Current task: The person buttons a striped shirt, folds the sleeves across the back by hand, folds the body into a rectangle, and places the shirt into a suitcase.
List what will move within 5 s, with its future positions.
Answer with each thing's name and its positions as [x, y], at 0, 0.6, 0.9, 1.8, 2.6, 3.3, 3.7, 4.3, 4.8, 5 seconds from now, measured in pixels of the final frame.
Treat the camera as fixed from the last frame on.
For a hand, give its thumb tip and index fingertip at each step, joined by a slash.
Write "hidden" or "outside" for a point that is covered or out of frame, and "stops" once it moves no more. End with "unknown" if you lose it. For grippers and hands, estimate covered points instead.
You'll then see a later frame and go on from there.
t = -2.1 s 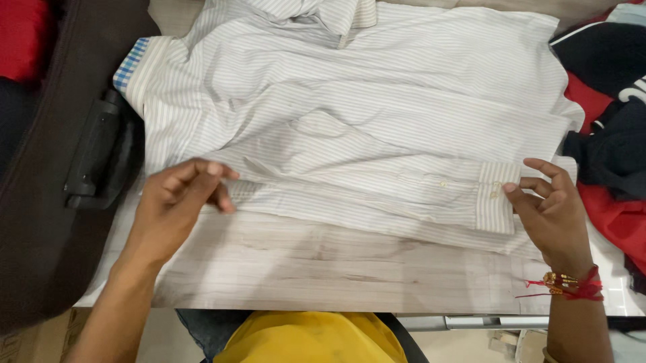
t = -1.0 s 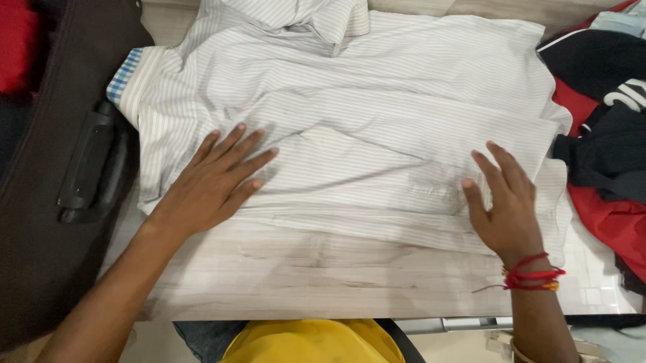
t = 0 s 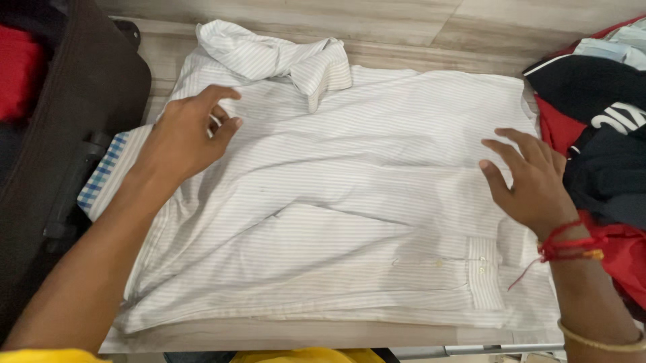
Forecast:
white striped shirt with blue checked collar: [333, 197] [345, 188] [347, 191] [337, 190] [338, 226] [330, 234] [331, 230] [335, 228] [322, 224] [328, 224]
left hand: [239, 123]/[237, 96] [253, 15]/[252, 12] [242, 60]/[197, 11] [153, 12]/[159, 21] [201, 153]/[179, 143] [193, 172]/[190, 164] [197, 207]/[217, 197] [233, 168]/[233, 158] [257, 188]/[256, 164] [248, 171]/[246, 144]
right hand: [483, 167]/[486, 146] [482, 100]/[485, 83] [504, 82]/[503, 61] [525, 145]/[533, 131] [393, 216]/[390, 186] outside outside [547, 219]/[531, 217] [500, 200]/[498, 187] [483, 191]/[494, 179]

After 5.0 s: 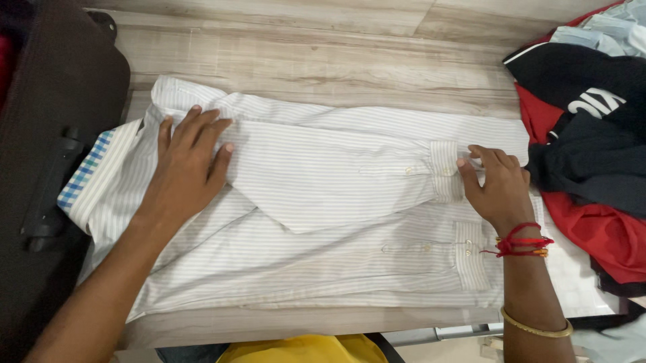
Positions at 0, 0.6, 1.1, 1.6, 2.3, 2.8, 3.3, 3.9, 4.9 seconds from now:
white striped shirt with blue checked collar: [313, 204] [306, 211] [308, 208] [315, 207] [319, 186] [316, 183] [344, 175] [333, 168] [301, 176]
left hand: [230, 150]/[226, 123] [210, 136]/[204, 135] [220, 126]/[209, 124] [284, 170]/[271, 132] [314, 126]/[316, 99] outside/[511, 319] [507, 343]/[516, 323] [421, 299]/[433, 279] [417, 332]/[424, 303]
right hand: [459, 164]/[469, 151] [465, 171]/[472, 171] [487, 150]/[490, 152] [452, 182]/[461, 152] [494, 243]/[506, 222] [540, 222]/[566, 220] [557, 190]/[563, 189] [537, 165]/[526, 161] [520, 208]/[501, 191]

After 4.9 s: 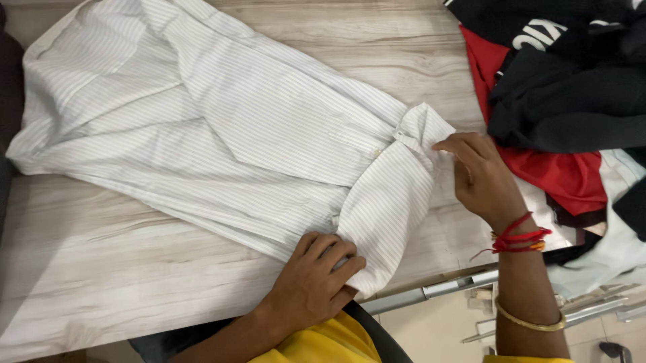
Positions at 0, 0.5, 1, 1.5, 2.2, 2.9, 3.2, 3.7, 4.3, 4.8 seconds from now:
white striped shirt with blue checked collar: [227, 141] [238, 152] [210, 183] [171, 142] [204, 199] [220, 196] [199, 141] [183, 120] [199, 122] [193, 134]
left hand: [355, 293]/[361, 264] [327, 289]/[336, 276] [100, 281]/[110, 259] [18, 155]/outside [70, 148]/[94, 136] [118, 130]/[90, 129] [62, 57]/[51, 48] [65, 225]/[64, 213] [100, 179]/[91, 192] [80, 203]/[71, 202]
right hand: [456, 162]/[438, 147] [455, 190]/[437, 181] [388, 129]/[392, 127] [217, 28]/[225, 11] [314, 131]/[321, 118] [304, 135]/[320, 102] [309, 82]/[315, 65] [331, 180]/[318, 167] [304, 167]/[310, 150] [311, 157]/[319, 155]

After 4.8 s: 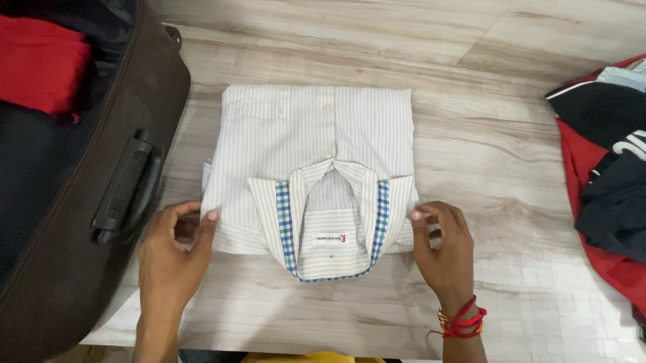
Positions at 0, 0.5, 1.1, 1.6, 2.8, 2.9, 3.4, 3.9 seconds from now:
white striped shirt with blue checked collar: [313, 176] [315, 208] [317, 237] [271, 285] outside outside outside outside
left hand: [215, 219]/[204, 215] [224, 230]/[226, 239] [252, 242]/[236, 185] outside/[130, 295] outside outside outside outside
right hand: [413, 215]/[417, 213] [394, 243]/[406, 236] [377, 223]/[417, 177] [361, 241]/[368, 187] outside outside [17, 213]/outside [16, 212]/outside

